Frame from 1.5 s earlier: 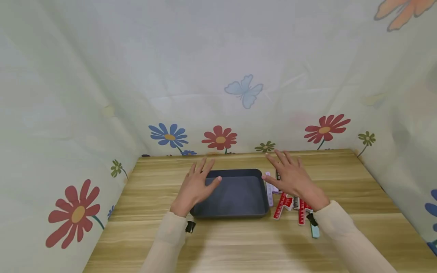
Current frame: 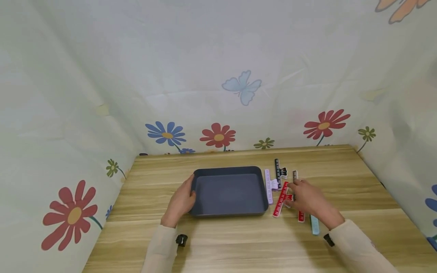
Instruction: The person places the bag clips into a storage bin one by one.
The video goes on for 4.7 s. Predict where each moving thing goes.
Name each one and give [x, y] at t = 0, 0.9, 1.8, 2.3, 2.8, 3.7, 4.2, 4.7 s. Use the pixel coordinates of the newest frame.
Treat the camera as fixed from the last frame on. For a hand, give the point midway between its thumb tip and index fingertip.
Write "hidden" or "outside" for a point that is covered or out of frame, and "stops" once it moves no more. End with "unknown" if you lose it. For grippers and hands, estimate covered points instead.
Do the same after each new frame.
red bag clip: [283, 199] [282, 199] [282, 196] [282, 189] [269, 183] [250, 179] [236, 181] [224, 184]
right hand: [280, 193] [279, 198] [281, 194] [280, 187] [267, 181] [248, 176] [235, 178] [223, 182]

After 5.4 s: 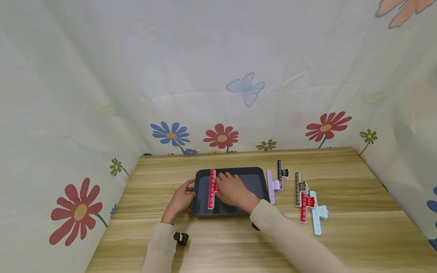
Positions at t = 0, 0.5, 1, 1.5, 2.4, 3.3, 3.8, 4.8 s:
red bag clip: [212, 189] [208, 192] [204, 196] stops
right hand: [212, 186] [207, 187] [204, 191] [203, 192] [218, 191] [239, 185] [254, 176] [266, 178]

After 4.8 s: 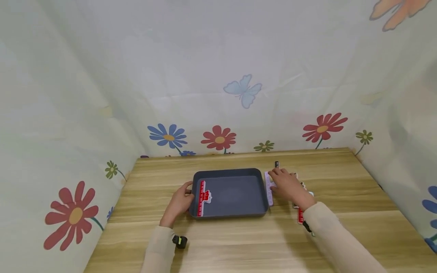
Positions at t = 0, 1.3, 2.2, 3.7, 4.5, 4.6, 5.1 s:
lavender bag clip: [269, 188] [269, 187] [269, 183] [267, 173] [248, 177] [245, 178] [235, 181]
right hand: [264, 179] [266, 184] [266, 180] [264, 171] [246, 174] [243, 175] [234, 178]

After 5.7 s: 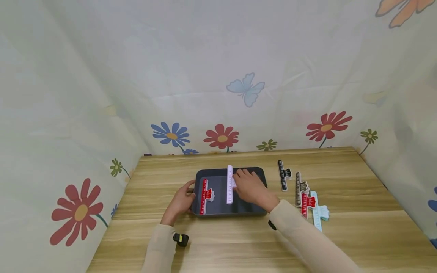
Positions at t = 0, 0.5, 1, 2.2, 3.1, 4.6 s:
lavender bag clip: [230, 184] [223, 191] [219, 194] [212, 196] stops
right hand: [229, 182] [223, 187] [219, 189] [212, 192] [219, 189] [249, 175]

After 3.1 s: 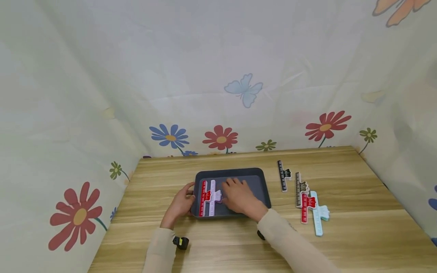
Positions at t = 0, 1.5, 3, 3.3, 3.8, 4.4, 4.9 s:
right hand: [218, 191] [249, 176] [295, 192] [296, 193] [299, 194] [301, 197] [300, 198]

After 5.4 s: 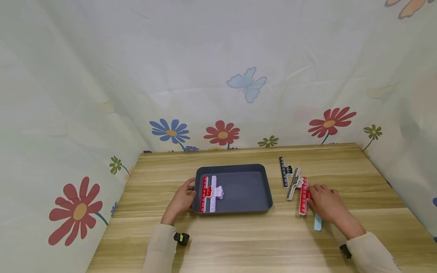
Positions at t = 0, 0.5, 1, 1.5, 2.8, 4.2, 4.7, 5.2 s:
red bag clip: [304, 196] [299, 191] [290, 183] [277, 177] [246, 178] [230, 190] [227, 192] [226, 193]
right hand: [300, 192] [296, 187] [287, 181] [275, 174] [244, 174] [228, 185] [225, 187] [224, 188]

